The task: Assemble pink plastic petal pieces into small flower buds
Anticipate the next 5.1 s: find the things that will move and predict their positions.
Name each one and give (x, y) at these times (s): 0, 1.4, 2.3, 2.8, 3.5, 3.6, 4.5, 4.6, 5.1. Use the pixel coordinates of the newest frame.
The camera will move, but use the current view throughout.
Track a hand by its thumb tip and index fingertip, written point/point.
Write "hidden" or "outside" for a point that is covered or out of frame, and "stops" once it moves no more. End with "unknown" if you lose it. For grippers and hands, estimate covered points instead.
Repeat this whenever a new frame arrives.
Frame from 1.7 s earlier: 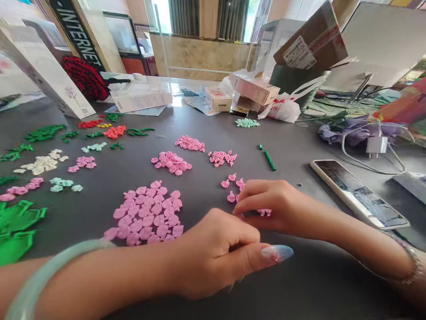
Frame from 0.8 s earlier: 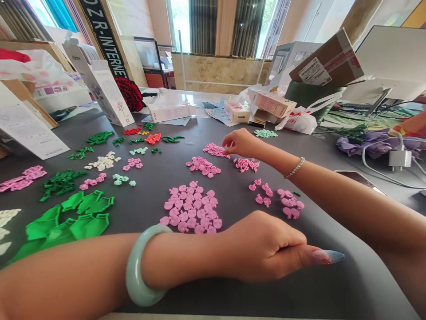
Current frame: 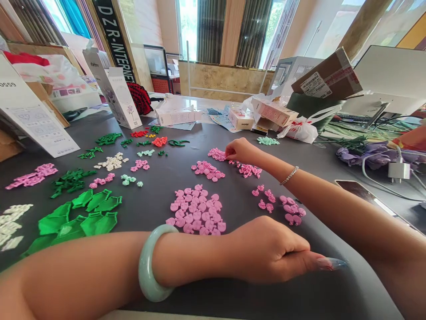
pink round petal piece: hidden (274, 205) (275, 205) (282, 211) (286, 212) (288, 212) (293, 208) (293, 207) (292, 197)
left hand: (337, 277)/(283, 266) (266, 202)/(266, 201) (267, 211)/(265, 197) (270, 219)/(266, 205) (281, 220)/(270, 215) (288, 222)/(274, 220) (289, 214)/(283, 224) (289, 210)/(281, 222) (286, 195)/(280, 211)
right hand: (230, 157)/(227, 160) (289, 222)/(288, 231) (284, 210)/(273, 211) (286, 215)/(274, 212) (290, 209)/(284, 215) (291, 211)/(284, 216) (296, 208)/(289, 216) (299, 209)/(288, 215) (300, 196)/(288, 198)

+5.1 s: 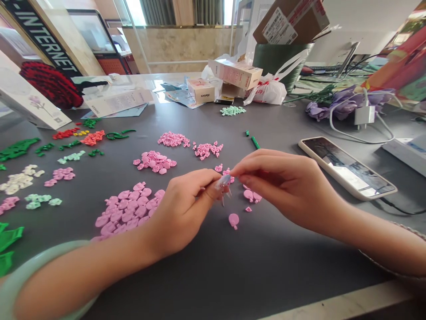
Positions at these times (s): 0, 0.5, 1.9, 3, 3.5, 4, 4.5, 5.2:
pink round petal piece: (227, 183) (224, 179) (228, 186) (229, 189) (229, 191) (230, 194) (230, 197) (230, 194)
left hand: (226, 180)/(223, 200) (220, 175)/(217, 205) (224, 186)/(220, 211) (225, 191)/(219, 216) (231, 195)/(224, 215) (232, 200)/(225, 212) (236, 202)/(222, 219) (230, 189)/(227, 223)
right hand: (243, 177)/(230, 182) (239, 182)/(227, 184) (240, 188)/(231, 193) (235, 193)/(229, 188) (233, 196)/(224, 198) (233, 196)/(227, 200) (231, 201)/(227, 202) (233, 197)/(227, 201)

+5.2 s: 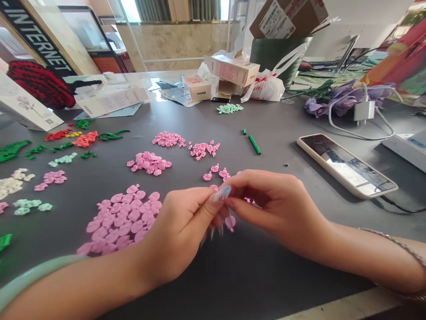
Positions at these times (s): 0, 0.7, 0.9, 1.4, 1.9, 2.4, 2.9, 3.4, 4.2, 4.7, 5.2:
right hand: (228, 199)/(222, 204) (223, 204)/(223, 206) (224, 206)/(220, 208) (225, 204)/(223, 208) (224, 206)/(225, 210) (221, 206)/(225, 212) (222, 207)/(221, 210) (221, 208)/(223, 211) (224, 210)/(225, 215) (224, 213)/(227, 216) (224, 209)/(223, 215)

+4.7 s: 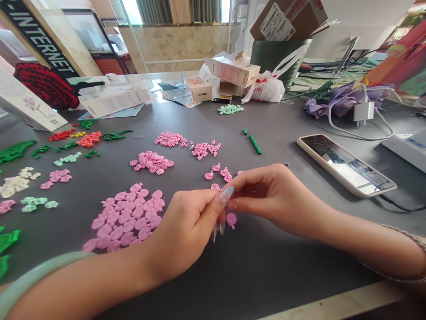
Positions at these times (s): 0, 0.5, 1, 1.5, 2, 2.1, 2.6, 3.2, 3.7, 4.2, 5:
left hand: (225, 195)/(220, 229) (227, 194)/(220, 231) (228, 193)/(224, 228) (228, 192)/(223, 229) (229, 193)/(221, 229) (225, 187)/(217, 224) (223, 186)/(215, 222) (228, 188)/(217, 228) (226, 195)/(216, 234) (225, 198)/(211, 236) (221, 189)/(211, 226)
right hand: (226, 209)/(229, 213) (226, 206)/(225, 211) (224, 205)/(225, 210) (226, 203)/(224, 208) (226, 208)/(224, 207) (229, 203)/(222, 194) (228, 191)/(230, 185) (229, 192)/(229, 183) (229, 202)/(236, 189) (226, 207)/(230, 195) (230, 190)/(226, 180)

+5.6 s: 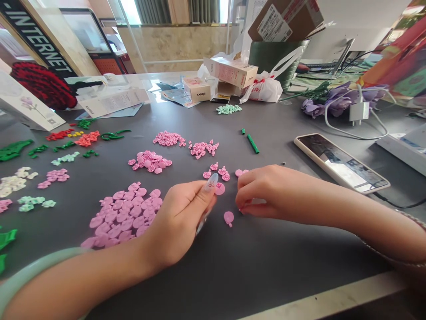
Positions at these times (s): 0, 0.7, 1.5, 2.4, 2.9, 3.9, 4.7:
pink round petal piece: (220, 188) (225, 198) (226, 201) (226, 203) (227, 204) (225, 197) (230, 213)
tiny pink connector piece: (240, 208) (236, 188) (230, 192) (227, 197) hidden hidden hidden
left hand: (217, 180)/(203, 214) (223, 190)/(204, 224) (225, 192)/(204, 225) (222, 194)/(206, 226) (222, 199)/(206, 230) (226, 198)/(216, 220) (220, 210)/(217, 226)
right hand: (246, 209)/(249, 216) (235, 196)/(233, 195) (228, 195)/(226, 191) (227, 201)/(223, 191) (226, 205)/(226, 215) (226, 200)/(227, 212) (231, 210)/(231, 221)

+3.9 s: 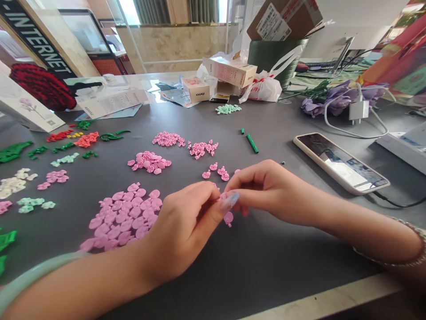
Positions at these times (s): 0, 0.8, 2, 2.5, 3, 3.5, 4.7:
pink round petal piece: (224, 197) (229, 213) (244, 208) stops
left hand: (225, 198)/(216, 220) (219, 211)/(216, 227) (246, 257)/(218, 256) (249, 258)/(219, 260) (248, 257)/(218, 259) (248, 256)/(218, 260) (250, 265)/(219, 263)
right hand: (225, 201)/(226, 213) (230, 210)/(230, 222) (245, 204)/(249, 209) (244, 181)/(240, 185) (249, 184)/(249, 190) (237, 182)/(234, 183) (241, 177)/(237, 180)

